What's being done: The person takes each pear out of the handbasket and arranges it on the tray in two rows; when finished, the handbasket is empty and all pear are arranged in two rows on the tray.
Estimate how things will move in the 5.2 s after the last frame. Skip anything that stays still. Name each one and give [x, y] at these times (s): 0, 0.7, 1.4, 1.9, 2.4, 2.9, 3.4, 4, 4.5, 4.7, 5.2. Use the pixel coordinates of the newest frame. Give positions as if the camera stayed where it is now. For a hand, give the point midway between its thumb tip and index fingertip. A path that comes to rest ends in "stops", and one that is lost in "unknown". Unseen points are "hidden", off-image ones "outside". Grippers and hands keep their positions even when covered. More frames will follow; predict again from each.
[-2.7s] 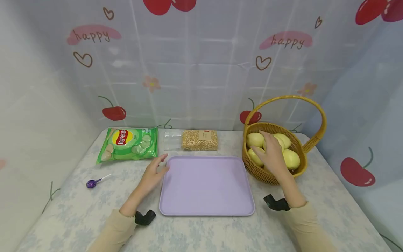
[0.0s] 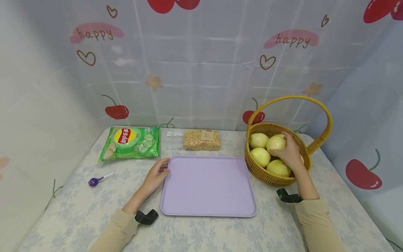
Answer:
pale yellow pear: [276, 145] [279, 142] [262, 139] [228, 150] [201, 156] [189, 161] [187, 164] stops
right hand: [278, 140] [282, 135] [264, 135] [229, 146] [201, 152] [189, 156] [186, 160] [186, 160] [186, 157] [186, 157] [191, 153]

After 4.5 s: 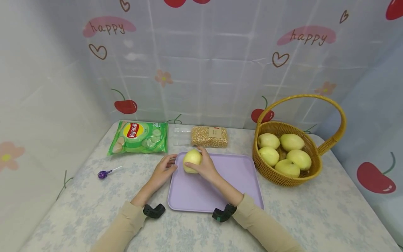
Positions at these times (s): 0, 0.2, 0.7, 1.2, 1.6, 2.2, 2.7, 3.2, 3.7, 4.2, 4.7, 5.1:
right hand: [193, 154] [194, 154] [199, 150] [224, 142] [257, 137] [277, 136] [279, 137] [277, 138] [274, 142] [270, 143] [272, 147] [270, 149]

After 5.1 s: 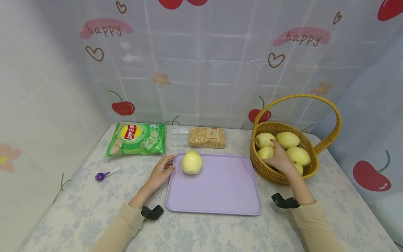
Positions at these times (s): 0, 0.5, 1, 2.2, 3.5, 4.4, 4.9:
pale yellow pear: [266, 155] [267, 153] [267, 151] [267, 144] [220, 161] [219, 164] [213, 164]
right hand: [268, 149] [269, 144] [269, 140] [268, 139] [221, 151] [221, 155] [218, 158]

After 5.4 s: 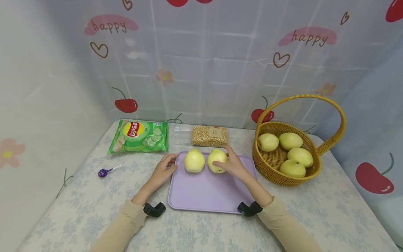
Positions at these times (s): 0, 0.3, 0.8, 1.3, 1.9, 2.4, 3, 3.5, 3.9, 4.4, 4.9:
right hand: [220, 153] [220, 154] [222, 153] [220, 153] [221, 153] [219, 153] [225, 148] [262, 141] [290, 141] [305, 145] [304, 147]

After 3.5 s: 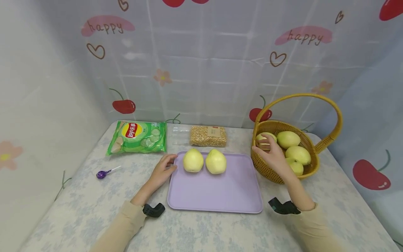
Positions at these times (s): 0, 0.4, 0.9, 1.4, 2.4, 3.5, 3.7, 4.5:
pale yellow pear: [293, 167] [293, 167] [293, 167] [293, 167] [290, 166] [282, 163] [282, 162] [288, 151]
right hand: [260, 140] [288, 140] [303, 143] [301, 145] [295, 154] [283, 157] [285, 156] [296, 141]

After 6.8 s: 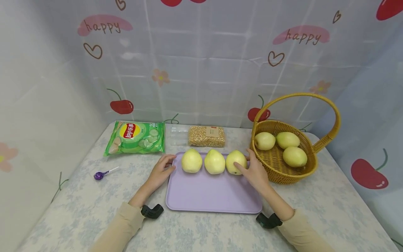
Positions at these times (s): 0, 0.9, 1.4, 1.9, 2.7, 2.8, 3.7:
right hand: [243, 156] [242, 156] [241, 156] [242, 155] [283, 135] [290, 134] [305, 137]

